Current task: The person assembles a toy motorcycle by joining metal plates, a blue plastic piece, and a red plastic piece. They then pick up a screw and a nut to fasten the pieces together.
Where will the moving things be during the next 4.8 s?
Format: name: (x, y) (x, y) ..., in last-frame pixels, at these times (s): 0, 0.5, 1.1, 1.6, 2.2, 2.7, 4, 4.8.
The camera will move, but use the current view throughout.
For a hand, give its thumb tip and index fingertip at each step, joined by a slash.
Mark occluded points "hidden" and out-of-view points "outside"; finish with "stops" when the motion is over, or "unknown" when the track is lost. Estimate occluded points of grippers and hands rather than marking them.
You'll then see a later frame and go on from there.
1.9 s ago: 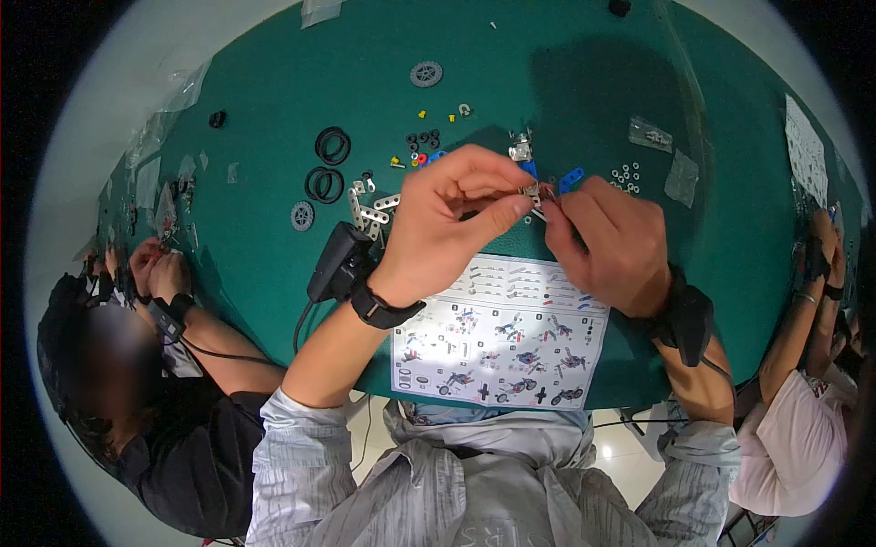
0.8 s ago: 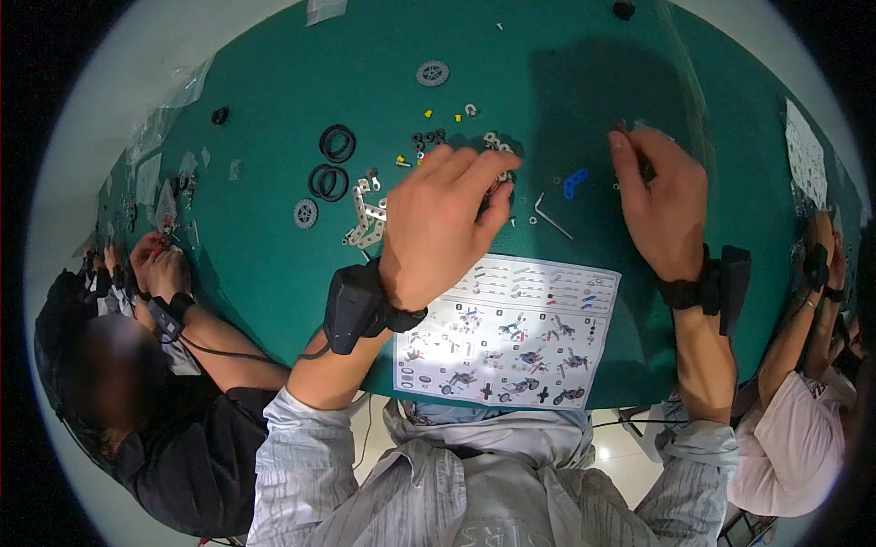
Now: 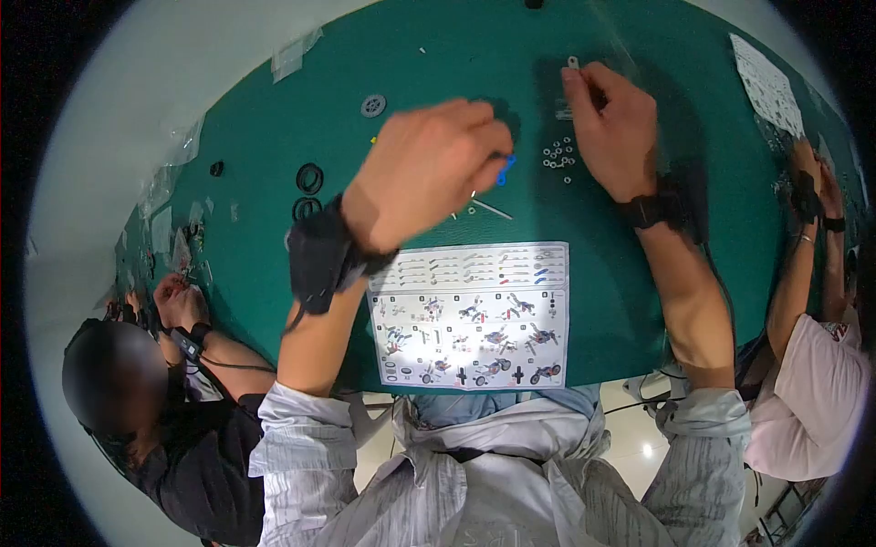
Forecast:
red plastic strip: (579, 58) (584, 59) (585, 57) (486, 166) hidden hidden (489, 173) hidden
bent metal plate: (572, 63) (587, 58) (587, 56) (479, 161) (477, 177) (480, 183) (485, 176) (487, 181)
left hand: (488, 153)/(493, 141) (525, 106)/(529, 95) (553, 174)/(560, 164) (467, 153)/(473, 148) (468, 164)/(475, 167) (466, 165)/(472, 171) (468, 167)/(482, 175) (473, 180)/(477, 177)
right hand: (569, 74)/(579, 91) (579, 68)/(588, 87) (582, 65)/(588, 82) (487, 186)/(496, 177) (485, 192)/(493, 187) (487, 194)/(500, 192) (495, 188)/(500, 186) (494, 193)/(496, 193)

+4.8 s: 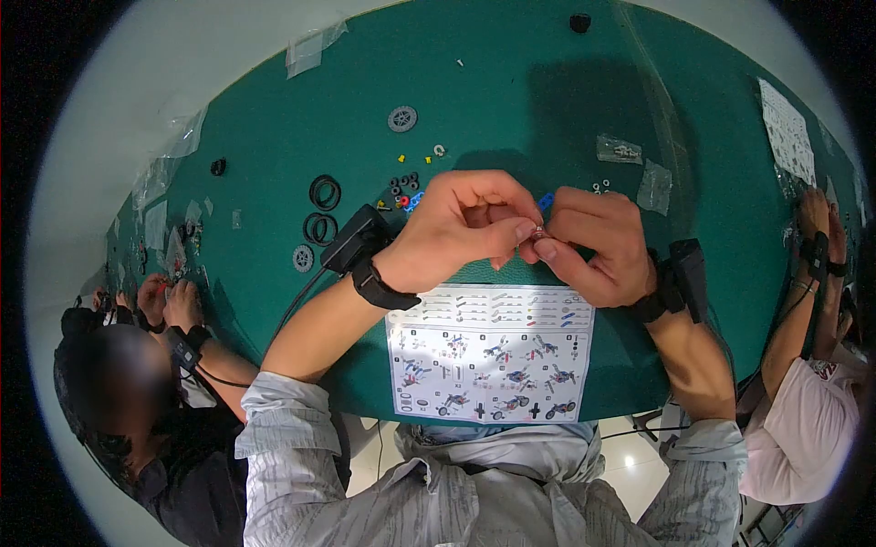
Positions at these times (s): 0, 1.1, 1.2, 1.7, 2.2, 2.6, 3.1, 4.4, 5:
red plastic strip: hidden hidden hidden hidden (545, 203) (543, 208) (520, 164) (494, 138) (543, 193)
bent metal plate: (538, 232) (538, 218) (537, 216) (535, 208) (530, 200) (533, 207) (500, 175) (474, 154) (527, 192)
left hand: (524, 230)/(527, 226) (523, 221)/(529, 200) (521, 218)/(526, 200) (519, 208)/(524, 193) (515, 200)/(517, 183) (516, 212)/(519, 193) (490, 167)/(483, 146) (468, 143)/(460, 129) (513, 199)/(508, 183)
right hand: (545, 247)/(546, 246) (543, 232)/(558, 231) (540, 229)/(555, 225) (536, 224)/(557, 221) (532, 219)/(549, 209) (536, 221)/(547, 210) (611, 196)/(628, 163) unknown

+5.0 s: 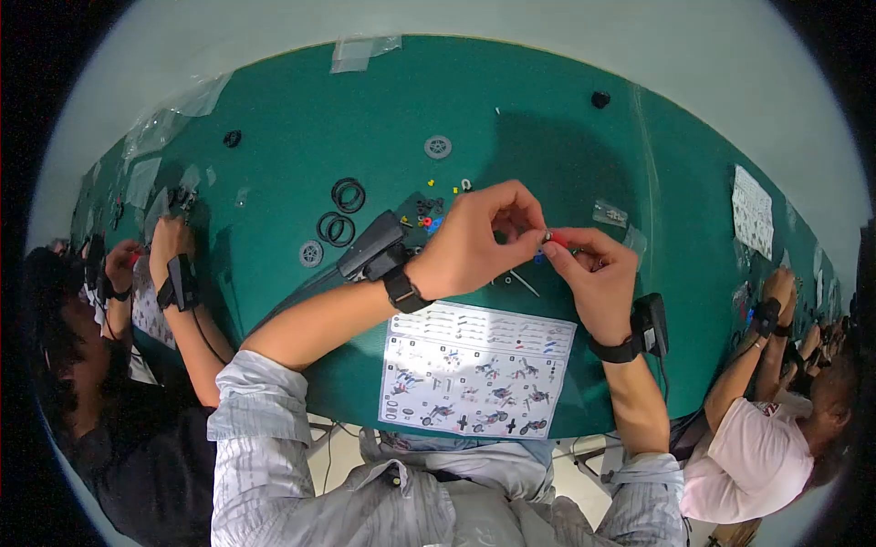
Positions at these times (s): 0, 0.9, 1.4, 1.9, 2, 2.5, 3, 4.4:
red plastic strip: (558, 239) (575, 230) (577, 232) (570, 238) (574, 236) (579, 230) (575, 240) hidden
bent metal plate: (546, 237) (565, 234) (563, 231) (561, 246) (566, 230) (566, 237) (560, 240) (560, 246)
blue and metal plate assembly: (486, 242) (486, 242) (505, 245) (538, 246) (550, 239) (526, 204) (526, 218) (550, 293)
left hand: (536, 240)/(536, 226) (484, 216)/(501, 206) (489, 238)/(495, 229) (528, 253)/(526, 241) (540, 242)/(536, 242) (525, 186)/(520, 223) (544, 256)/(531, 241) (518, 257)/(545, 254)
right hand: (549, 248)/(551, 234) (572, 240)/(568, 231) (570, 236)/(568, 225) (566, 243)/(568, 230) (567, 244)/(567, 231) (576, 236)/(571, 224) (564, 242)/(559, 234) (582, 237)/(569, 245)

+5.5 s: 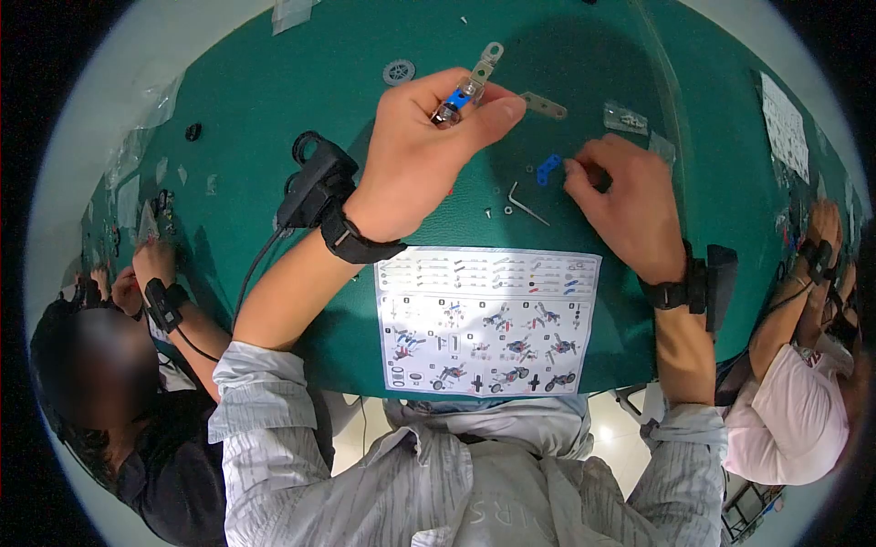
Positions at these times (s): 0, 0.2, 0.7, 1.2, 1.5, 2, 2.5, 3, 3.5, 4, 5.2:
bent metal plate: (543, 105) (544, 112) (554, 122) (581, 141) (589, 149) (586, 158) (583, 166) (578, 179) (592, 162) (614, 156) (608, 149)
blue and metal plate assembly: (464, 93) (468, 97) (478, 105) (520, 131) (535, 114) (532, 112) (528, 107) (539, 163) (553, 165) (573, 161) (565, 133)
left hand: (511, 110)/(506, 113) (514, 113)/(512, 120) (518, 119)/(519, 127) (541, 147)/(551, 145) (513, 116)/(540, 133) (538, 133)/(550, 130) (522, 116)/(540, 125) (523, 158)/(522, 189) (544, 180)/(554, 185) (549, 179)/(556, 167) (539, 146)/(538, 137)
right hand: (573, 170)/(588, 172) (572, 164)/(585, 165) (579, 162)/(576, 154) (599, 147)/(594, 138) (605, 145)/(602, 138) (602, 151)/(603, 153) (603, 153)/(608, 157) (583, 159)/(581, 160) (604, 150)/(585, 151) (629, 139)/(600, 144) (627, 140)/(614, 135)

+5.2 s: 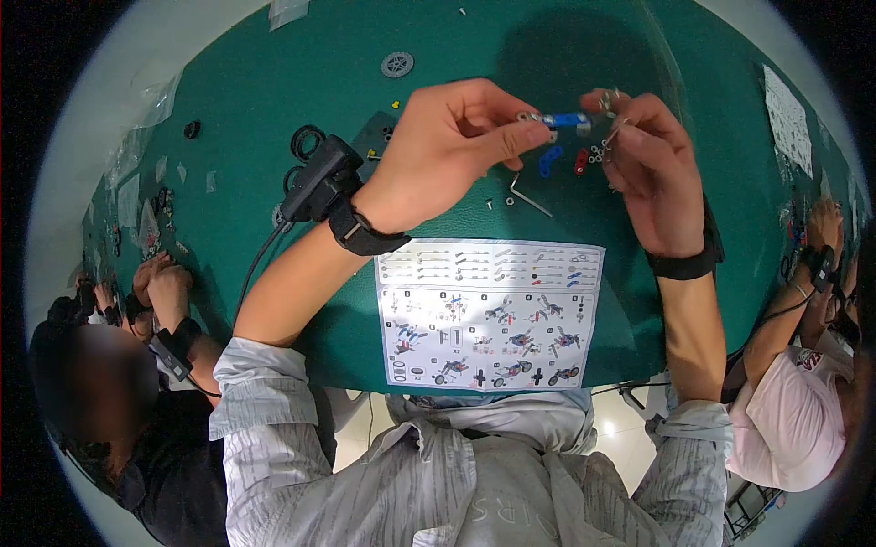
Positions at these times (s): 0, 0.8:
bent metal plate: (610, 138) (566, 156)
left hand: (540, 135)/(539, 126) (529, 113)/(544, 121)
right hand: (630, 128)/(616, 124) (573, 156)/(577, 146)

